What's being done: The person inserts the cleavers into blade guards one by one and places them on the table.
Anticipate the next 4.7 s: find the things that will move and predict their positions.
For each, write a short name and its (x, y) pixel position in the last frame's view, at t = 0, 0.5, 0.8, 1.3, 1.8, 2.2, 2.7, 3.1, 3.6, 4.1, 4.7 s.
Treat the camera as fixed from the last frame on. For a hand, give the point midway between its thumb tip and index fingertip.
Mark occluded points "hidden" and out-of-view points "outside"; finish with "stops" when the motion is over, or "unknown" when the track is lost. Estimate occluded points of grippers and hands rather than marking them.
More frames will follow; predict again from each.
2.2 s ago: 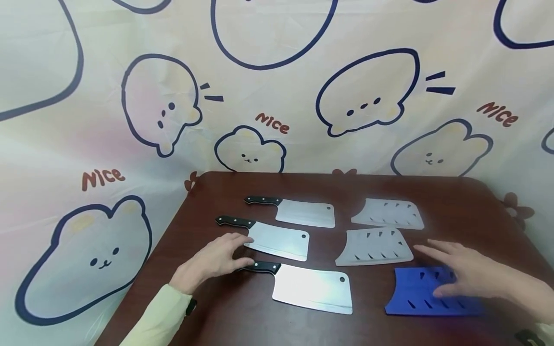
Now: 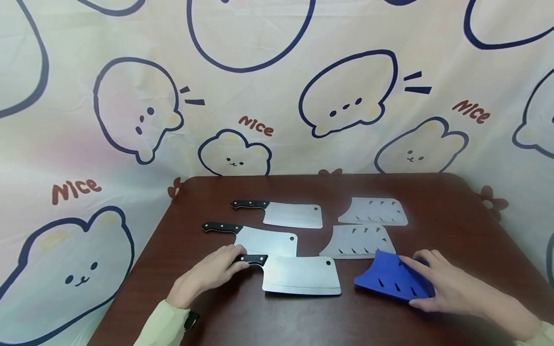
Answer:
steel cleaver with black handle: (284, 272) (281, 258) (276, 248) (276, 232) (270, 222) (264, 223) (264, 223) (264, 223) (266, 224) (266, 235) (265, 248)
blue plastic blade guard: (398, 278) (384, 257) (383, 253) (376, 251) (370, 239) (366, 238) (367, 238) (368, 237) (368, 237) (364, 247) (357, 263)
left hand: (242, 263) (237, 249) (231, 240) (232, 227) (226, 220) (219, 220) (219, 221) (220, 221) (221, 222) (223, 227) (227, 236)
right hand: (396, 280) (384, 261) (383, 259) (378, 255) (373, 245) (370, 244) (370, 243) (371, 243) (372, 243) (367, 253) (356, 268)

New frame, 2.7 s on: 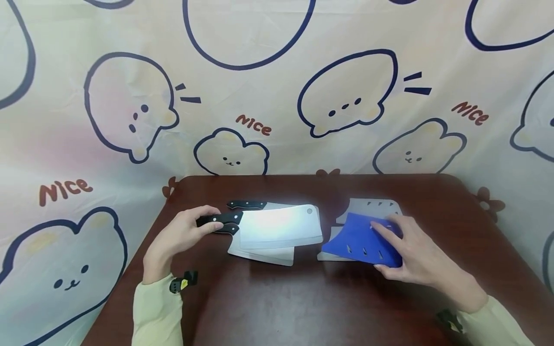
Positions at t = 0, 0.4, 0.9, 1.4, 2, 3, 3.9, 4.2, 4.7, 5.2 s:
steel cleaver with black handle: (261, 225) (262, 225) (263, 225) (263, 237) (263, 251) (270, 250) (295, 250) (296, 250) (309, 248) (313, 253)
blue plastic blade guard: (366, 240) (367, 239) (367, 239) (363, 250) (355, 265) (357, 263) (353, 265) (355, 264) (343, 259) (342, 267)
left hand: (215, 222) (216, 223) (218, 223) (219, 229) (223, 238) (231, 235) (256, 236) (257, 235) (273, 238) (281, 246)
right hand: (369, 246) (370, 245) (371, 246) (366, 256) (355, 271) (358, 271) (355, 274) (355, 273) (346, 270) (340, 277)

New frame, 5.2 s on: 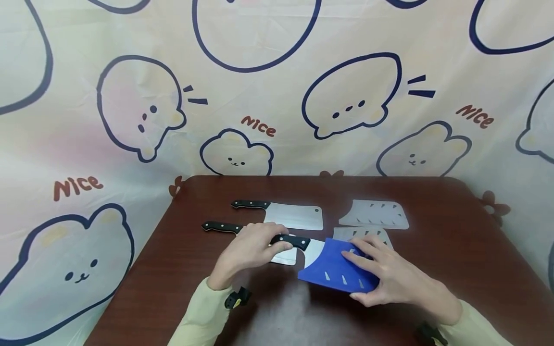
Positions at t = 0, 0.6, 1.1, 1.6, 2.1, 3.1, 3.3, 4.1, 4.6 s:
steel cleaver with black handle: (315, 253) (313, 260) (311, 265) (299, 277) (298, 288) stops
blue plastic blade guard: (345, 267) (342, 277) (340, 276) (332, 287) (331, 301) stops
steel cleaver with black handle: (281, 257) (281, 257) (281, 257) (281, 257) (281, 257) (281, 257) (281, 257) (253, 244) (255, 239)
translucent white blade guard: (357, 235) (357, 235) (357, 235) (357, 235) (357, 235) (357, 235) (357, 235) (357, 248) (354, 252)
left hand: (283, 245) (285, 249) (280, 262) (269, 271) (269, 275) (249, 245) (242, 237) (226, 229) (224, 230)
right hand: (341, 276) (336, 290) (337, 286) (367, 279) (372, 272) (365, 248) (365, 245) (362, 248) (360, 251)

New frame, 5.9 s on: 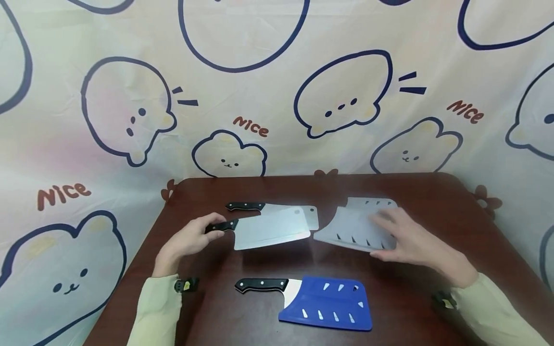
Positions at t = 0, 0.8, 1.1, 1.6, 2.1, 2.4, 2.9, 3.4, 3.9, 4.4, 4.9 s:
steel cleaver with black handle: (256, 230) (253, 217) (254, 219) (255, 219) (252, 219) (252, 221) (251, 220) (250, 222) (249, 227) (257, 235) (263, 239)
translucent white blade guard: (356, 230) (359, 221) (357, 222) (356, 220) (357, 221) (356, 221) (356, 222) (356, 223) (351, 231) (346, 240) (344, 246)
left hand: (220, 228) (215, 217) (217, 217) (217, 218) (214, 218) (214, 219) (214, 219) (213, 219) (213, 222) (223, 223) (232, 225)
right hand: (365, 238) (368, 230) (367, 231) (366, 229) (367, 229) (364, 229) (363, 229) (363, 231) (358, 238) (354, 248) (350, 253)

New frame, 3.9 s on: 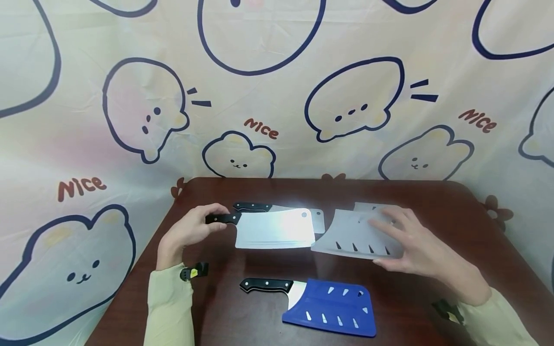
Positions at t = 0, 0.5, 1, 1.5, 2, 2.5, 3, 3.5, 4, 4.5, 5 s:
steel cleaver with black handle: (257, 227) (265, 235) (270, 239) (266, 236) (273, 236) (296, 236) (303, 239) (304, 240) (306, 241) stops
translucent white blade guard: (359, 235) (353, 244) (351, 249) (346, 249) (348, 246) (339, 245) (338, 247) (336, 249) (337, 249) (337, 249) (333, 253)
left hand: (222, 220) (232, 222) (241, 224) (237, 221) (244, 220) (266, 222) (277, 226) (282, 228) (284, 230) (285, 232) (286, 238)
right hand: (366, 242) (361, 251) (358, 257) (360, 251) (367, 249) (357, 249) (353, 253) (350, 256) (351, 255) (348, 254) (341, 257)

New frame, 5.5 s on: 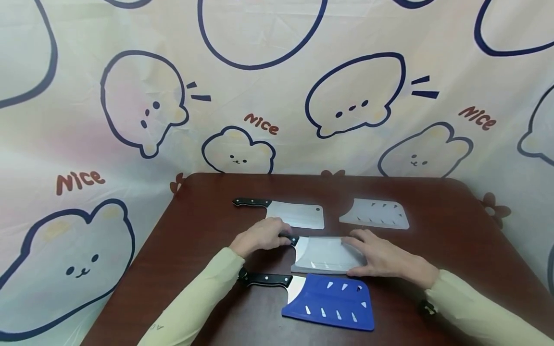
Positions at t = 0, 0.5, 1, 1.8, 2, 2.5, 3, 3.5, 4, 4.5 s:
translucent white blade guard: (376, 213) (376, 213) (376, 213) (376, 213) (377, 213) (373, 217) (372, 218) (370, 219) stops
left hand: (286, 239) (281, 227) (273, 212) (258, 205) (257, 205) (255, 208) stops
right hand: (339, 255) (356, 240) (359, 230) (375, 218) (375, 217) (375, 222) (375, 221) stops

